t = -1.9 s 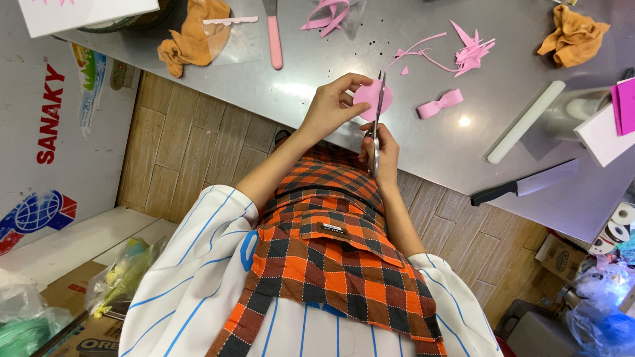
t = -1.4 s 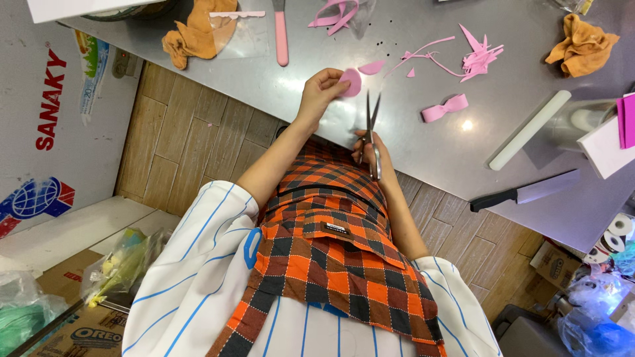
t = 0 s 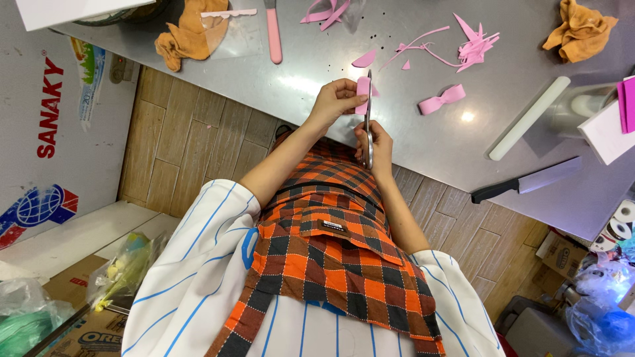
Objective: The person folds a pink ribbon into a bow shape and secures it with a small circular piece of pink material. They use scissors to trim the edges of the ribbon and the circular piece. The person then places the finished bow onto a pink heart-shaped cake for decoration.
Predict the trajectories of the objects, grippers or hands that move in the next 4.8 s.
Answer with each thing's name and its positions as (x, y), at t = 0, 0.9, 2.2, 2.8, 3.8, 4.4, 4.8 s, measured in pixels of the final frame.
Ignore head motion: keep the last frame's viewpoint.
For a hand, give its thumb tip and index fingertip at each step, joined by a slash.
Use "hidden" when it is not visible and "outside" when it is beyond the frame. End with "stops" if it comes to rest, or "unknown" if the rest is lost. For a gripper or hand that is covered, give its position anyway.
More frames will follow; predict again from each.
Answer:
metal scissors: (368, 124) (375, 141) stops
pink bow: (442, 99) (442, 99) (458, 111) (463, 126) (437, 154) (439, 156) (438, 162)
pink circular piece / band: (362, 95) (413, 108) (462, 109) (464, 125) (437, 155) (439, 159) (436, 166)
left hand: (364, 98)/(362, 93) (409, 103)/(411, 103) (460, 104)/(465, 95) (462, 115)/(467, 111) (433, 153)/(438, 131) (428, 162)/(434, 150) (424, 166)/(428, 155)
right hand: (355, 128)/(356, 129) (423, 123)/(426, 114) (465, 117)/(471, 106) (476, 132)/(476, 110) (450, 157)/(448, 124) (451, 166)/(445, 131) (454, 167)/(440, 138)

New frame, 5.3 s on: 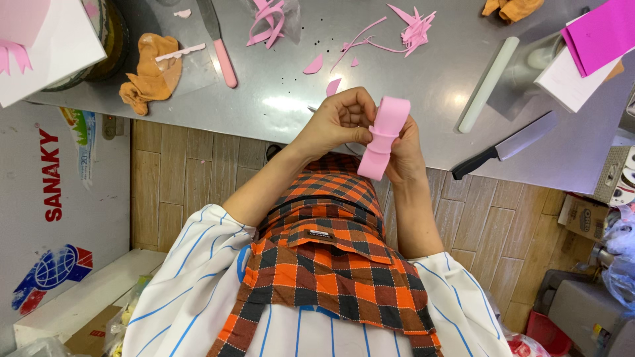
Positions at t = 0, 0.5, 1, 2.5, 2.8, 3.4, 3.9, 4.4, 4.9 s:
pink bow: (384, 138) (384, 133) (397, 132) (392, 127) (395, 124) (387, 136) (383, 146) (383, 146) (389, 150)
pink circular piece / band: (382, 141) (383, 136) (388, 136) (385, 135) (392, 127) (385, 142) (383, 151) (383, 151) (387, 156)
left hand: (374, 138)/(369, 121) (374, 139)/(378, 104) (383, 135)/(384, 119) (386, 144)/(391, 119) (385, 133)/(373, 102) (379, 156)/(385, 132) (379, 164)/(379, 143) stops
right hand: (384, 126)/(381, 114) (394, 131)/(401, 121) (394, 142)/(401, 124) (396, 138)/(402, 108) (402, 134)/(386, 116) (406, 144)/(380, 128) (403, 152)/(367, 119) (401, 153)/(371, 127) (407, 157)/(378, 127)

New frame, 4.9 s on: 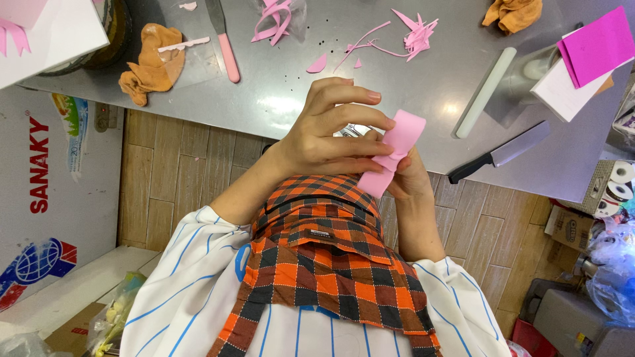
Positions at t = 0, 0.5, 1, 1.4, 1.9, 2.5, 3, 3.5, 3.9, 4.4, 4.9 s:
pink bow: (392, 155) (391, 151) (389, 152) (392, 147) (390, 149) (392, 144) (387, 142) (377, 141) (379, 148) (379, 155) (386, 159)
pink circular piece / band: (390, 160) (389, 157) (388, 157) (389, 151) (389, 153) (391, 150) (388, 149) (376, 147) (379, 153) (381, 160) (387, 164)
left hand: (383, 172)/(387, 150) (383, 167)/(389, 151) (386, 170)/(390, 155) (369, 163)/(370, 139) (378, 160)/(382, 142) (374, 165)/(381, 155) (376, 168)/(386, 156) (378, 154)/(370, 146) (377, 153)/(372, 144) (370, 175)/(387, 99) (376, 171)/(391, 115)
right hand: (409, 162)/(380, 130) (408, 159)/(379, 137) (402, 165)/(378, 133) (405, 154)/(382, 137) (405, 157)/(378, 133) (402, 148)/(377, 137) (405, 143)/(373, 141) (392, 142)/(373, 135) (393, 149)/(373, 137) (384, 137)/(369, 132) (404, 159)/(376, 148)

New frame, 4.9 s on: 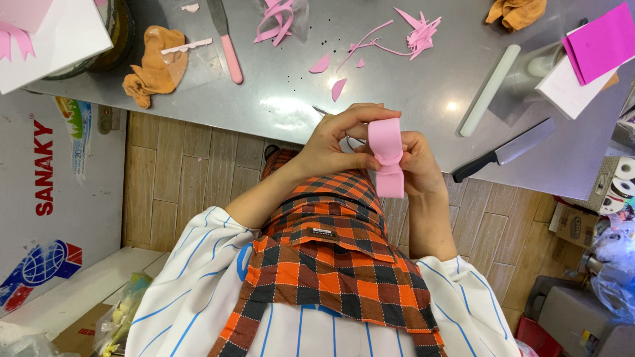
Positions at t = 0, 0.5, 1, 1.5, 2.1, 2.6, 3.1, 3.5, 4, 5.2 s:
pink bow: (388, 159) (388, 155) (385, 145) (350, 119) (377, 122) (403, 137) (410, 150) (417, 150) (425, 154) (405, 155)
pink circular piece / band: (389, 164) (388, 160) (382, 150) (354, 124) (376, 122) (404, 137) (408, 151) (417, 151) (425, 156) (396, 155)
left hand: (378, 171)/(393, 114) (377, 164)/(390, 105) (377, 149)/(382, 103) (340, 130)/(362, 110) (374, 134)/(376, 112) (365, 159)/(373, 120) (402, 172)/(400, 137) (389, 176)/(392, 139) (391, 175)/(394, 144) (384, 175)/(377, 167)
right hand: (405, 158)/(377, 148) (404, 154)/(378, 141) (393, 151)/(381, 139) (409, 122)/(397, 119) (372, 142)/(378, 108) (401, 154)/(403, 123) (408, 171)/(410, 138) (420, 172)/(416, 139) (432, 180)/(422, 151) (398, 178)/(394, 150)

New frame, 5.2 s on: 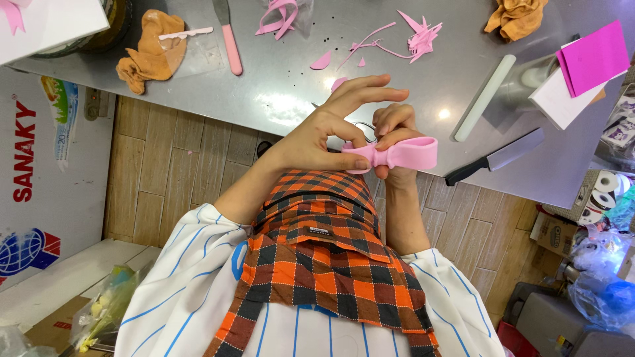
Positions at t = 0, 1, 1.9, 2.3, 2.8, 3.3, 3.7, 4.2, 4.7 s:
pink bow: (387, 156) (377, 156) (381, 150) (378, 147) (376, 150) (389, 143) (386, 129) (386, 121) (386, 116)
pink circular piece / band: (379, 156) (372, 161) (377, 155) (377, 151) (376, 154) (384, 145) (378, 130) (376, 126) (377, 118)
left hand: (366, 175)/(359, 166) (372, 160)/(373, 148) (378, 164)/(363, 147) (379, 158)/(378, 140) (378, 156)/(376, 141) (373, 150)/(370, 132) (380, 144)/(379, 118) (381, 141)/(379, 118) (376, 125)/(374, 104)
right hand: (380, 179)/(377, 150) (389, 172)/(362, 143) (399, 160)/(367, 135) (386, 154)/(367, 131) (389, 157)/(366, 139) (394, 160)/(383, 135) (389, 143)/(393, 125) (385, 127)/(391, 127) (378, 141)/(385, 122)

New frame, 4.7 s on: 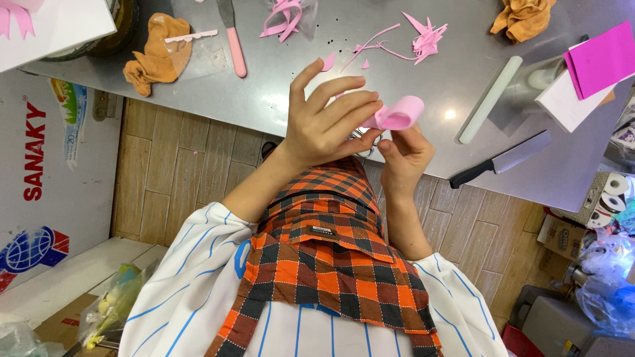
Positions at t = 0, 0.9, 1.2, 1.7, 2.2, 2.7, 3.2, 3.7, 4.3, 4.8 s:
pink bow: (389, 116) (380, 125) (386, 124) (393, 127) (366, 97) (261, 82) (137, 58) (58, 52) (116, 60) (203, 71)
pink circular piece / band: (380, 118) (379, 125) (384, 123) (391, 126) (364, 97) (259, 85) (134, 65) (54, 54) (114, 69) (200, 78)
left hand: (378, 125)/(376, 104) (374, 129)/(374, 92) (373, 123)/(379, 96) (360, 115)/(371, 97) (328, 103)/(338, 108) (207, 121)/(235, 115) (45, 102)/(88, 79) outside (71, 48)/outside (162, 54)/outside
right hand: (380, 140)/(388, 122) (370, 134)/(403, 108) (373, 137)/(406, 103) (381, 138)/(397, 114) (361, 111)/(368, 84) (274, 105)/(263, 86) (145, 81)/(132, 61) (99, 66)/(117, 46) (144, 75)/(149, 61) (227, 85)/(221, 69)

